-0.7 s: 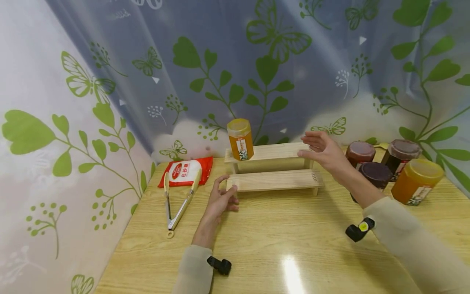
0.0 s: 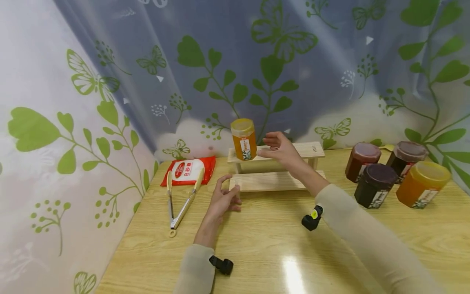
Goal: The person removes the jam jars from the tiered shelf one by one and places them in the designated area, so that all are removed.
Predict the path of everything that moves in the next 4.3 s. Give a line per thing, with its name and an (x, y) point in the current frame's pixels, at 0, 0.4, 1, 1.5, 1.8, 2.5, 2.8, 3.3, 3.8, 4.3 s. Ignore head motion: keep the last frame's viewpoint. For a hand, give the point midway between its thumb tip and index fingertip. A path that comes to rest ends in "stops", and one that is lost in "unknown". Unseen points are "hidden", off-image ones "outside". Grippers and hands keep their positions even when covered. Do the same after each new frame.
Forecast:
orange jam jar with yellow lid: (244, 140) (244, 139) (245, 139) (254, 144) (264, 148) (295, 162) (314, 170) (348, 183) (384, 197) (406, 208)
right hand: (262, 144) (247, 143) (243, 145) (251, 150) (260, 153) (289, 165) (308, 169) (339, 181) (372, 191) (395, 198)

